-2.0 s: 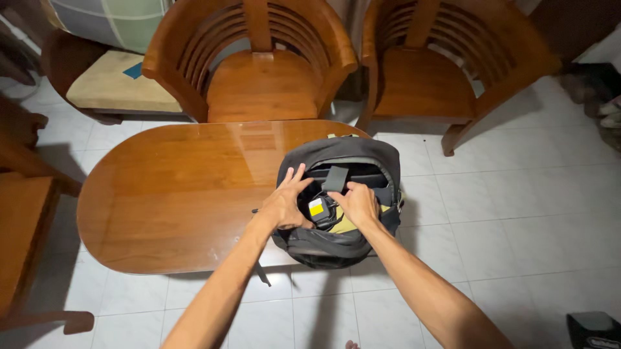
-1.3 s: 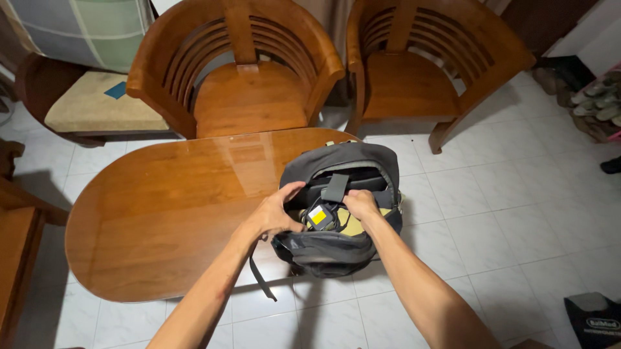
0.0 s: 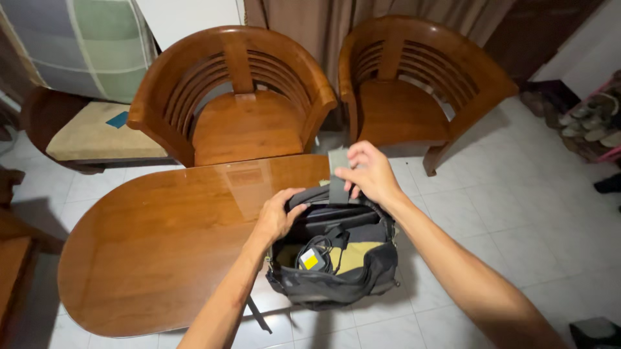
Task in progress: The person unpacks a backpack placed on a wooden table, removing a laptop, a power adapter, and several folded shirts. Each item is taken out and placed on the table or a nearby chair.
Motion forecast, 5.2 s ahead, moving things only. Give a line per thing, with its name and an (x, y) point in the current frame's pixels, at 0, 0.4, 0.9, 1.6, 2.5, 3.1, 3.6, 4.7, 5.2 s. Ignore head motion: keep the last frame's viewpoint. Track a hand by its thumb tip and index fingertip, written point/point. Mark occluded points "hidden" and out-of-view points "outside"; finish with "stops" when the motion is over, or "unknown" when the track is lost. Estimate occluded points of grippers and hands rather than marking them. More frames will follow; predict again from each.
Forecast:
black backpack: (332, 250) (329, 251) (331, 236) (332, 240) (323, 232) (325, 237) (323, 229) (326, 236) (324, 239)
dark Acer laptop: (335, 214) (335, 214) (335, 214) (335, 214) (335, 214) (335, 214) (335, 214) (326, 196) (326, 200)
left hand: (305, 204)/(301, 188) (300, 205)/(300, 191) (302, 214)/(290, 178) (278, 217)/(275, 200) (275, 220)/(270, 197) (267, 207)/(268, 196) (267, 200)/(251, 206) (291, 213)/(290, 200) (288, 216)/(287, 204)
right hand: (342, 172)/(351, 161) (328, 174)/(335, 188) (360, 219)/(361, 204) (385, 210)/(389, 192) (376, 190)/(358, 182) (377, 191)/(380, 179) (375, 180)/(385, 180) (356, 207)/(359, 191) (356, 210)/(357, 197)

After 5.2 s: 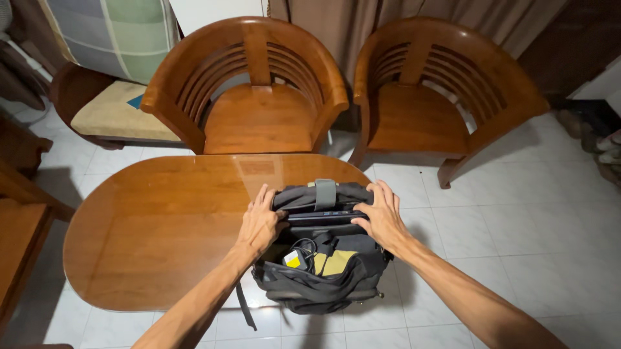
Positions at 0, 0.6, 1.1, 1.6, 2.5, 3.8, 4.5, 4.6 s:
black backpack: (321, 250) (320, 258) (318, 258) (322, 261) (320, 278) (320, 278) (321, 273) (321, 272)
dark Acer laptop: (323, 217) (321, 223) (320, 222) (323, 221) (335, 207) (331, 221) (302, 197) (298, 187)
left hand: (287, 224)/(287, 213) (275, 235)/(283, 219) (279, 234)/(280, 219) (282, 235)/(284, 221) (287, 210)/(285, 201) (279, 197)/(278, 181) (293, 281)/(282, 261) (291, 286)/(274, 251)
right hand: (355, 224)/(357, 211) (356, 230)/(357, 217) (357, 232)/(360, 218) (369, 233)/(369, 218) (375, 202)/(373, 190) (344, 210)/(344, 199) (320, 184)/(324, 174) (320, 173)/(322, 163)

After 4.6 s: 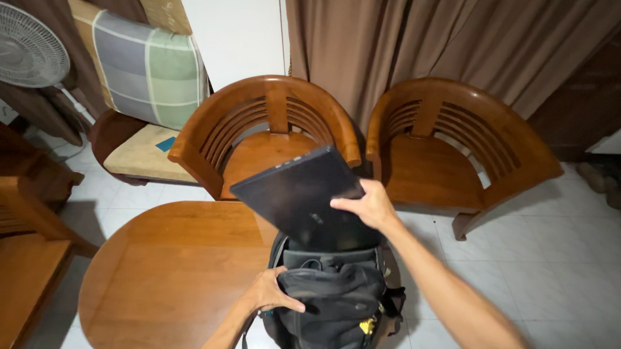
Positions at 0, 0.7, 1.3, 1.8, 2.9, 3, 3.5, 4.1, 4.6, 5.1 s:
black backpack: (328, 302) (324, 259) (331, 272) (325, 270) (299, 284) (299, 284) (299, 284) hidden hidden hidden
dark Acer laptop: (309, 204) (401, 193) (393, 215) (383, 225) (193, 242) (157, 246) (8, 298) outside outside outside
left hand: (298, 310)/(288, 275) (294, 228)/(291, 209) (296, 231)/(296, 218) (337, 237)/(333, 235) (158, 257)/(162, 251) (123, 272)/(127, 264) outside outside outside outside
right hand: (337, 206)/(341, 198) (411, 185)/(418, 176) (403, 207)/(408, 194) (396, 212)/(401, 209) (281, 223)/(257, 227) (223, 235)/(221, 231) (86, 248)/(100, 242) outside outside outside

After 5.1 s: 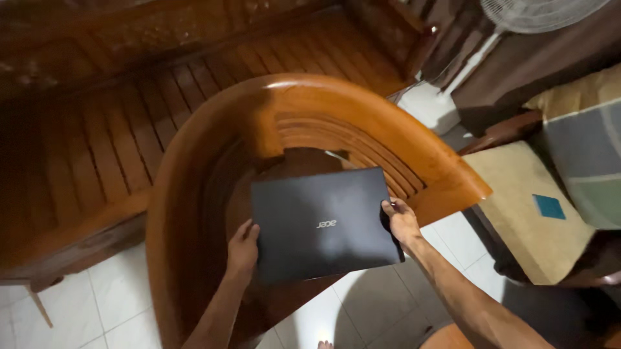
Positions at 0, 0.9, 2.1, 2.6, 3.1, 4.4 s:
dark Acer laptop: (325, 225) (304, 206) (306, 205) (306, 206) (307, 206) (329, 244)
left hand: (255, 226)/(253, 221) (256, 223)/(251, 227) (261, 224)/(260, 227) (261, 223)/(257, 225) (262, 226)/(260, 231) (431, 253)/(433, 208)
right hand: (385, 202)/(381, 202) (347, 189)/(344, 182) (350, 189)/(348, 186) (346, 189)/(345, 187) (346, 190)/(348, 179) outside

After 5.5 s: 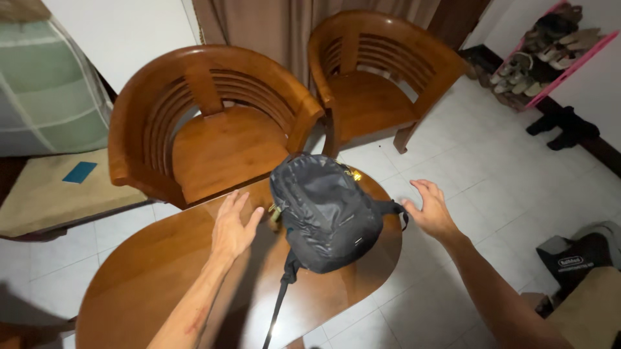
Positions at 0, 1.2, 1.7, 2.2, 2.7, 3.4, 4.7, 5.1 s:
black backpack: (325, 211) (329, 232) (324, 232) (326, 220) (319, 239) (317, 238) (322, 223) (320, 223)
power adapter with yellow label and coiled cable: hidden hidden hidden hidden hidden (308, 224) (321, 203) (364, 162)
left hand: (260, 212)/(245, 193) (268, 177)/(278, 185) (271, 171)/(274, 186) (303, 184)/(274, 172) (295, 202)/(272, 184) (304, 234)/(288, 192) (275, 229)/(275, 197) (308, 269)/(271, 222)
right hand: (405, 202)/(412, 183) (329, 163)/(335, 158) (338, 167)/(337, 158) (355, 177)/(357, 149) (368, 207)/(363, 161) (363, 248)/(348, 231) (332, 209)/(306, 194) (368, 166)/(359, 168)

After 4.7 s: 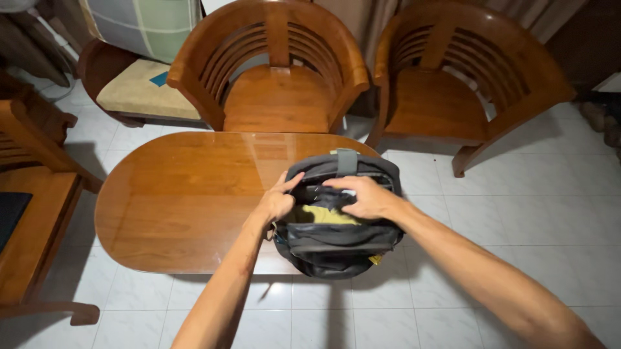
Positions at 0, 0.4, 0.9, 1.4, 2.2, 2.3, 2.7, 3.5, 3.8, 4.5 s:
black backpack: (337, 217) (334, 216) (325, 211) (314, 221) (315, 225) (303, 225) (303, 225) (303, 225) (303, 225) hidden
power adapter with yellow label and coiled cable: (335, 198) (399, 180) (389, 193) (380, 182) (376, 181) (371, 185) (339, 171) (68, 224) outside outside
left hand: (287, 200)/(302, 173) (295, 248)/(286, 192) (292, 194)/(276, 173) (282, 180)/(272, 171) (278, 176)/(263, 164) (274, 179)/(261, 164) (226, 196)/(213, 183) outside outside outside
right hand: (342, 208)/(325, 183) (401, 186)/(392, 184) (393, 195)/(381, 197) (383, 181)/(373, 187) (377, 182)/(373, 188) (373, 184)/(369, 191) (337, 175)/(332, 174) (59, 226)/(72, 219) outside outside

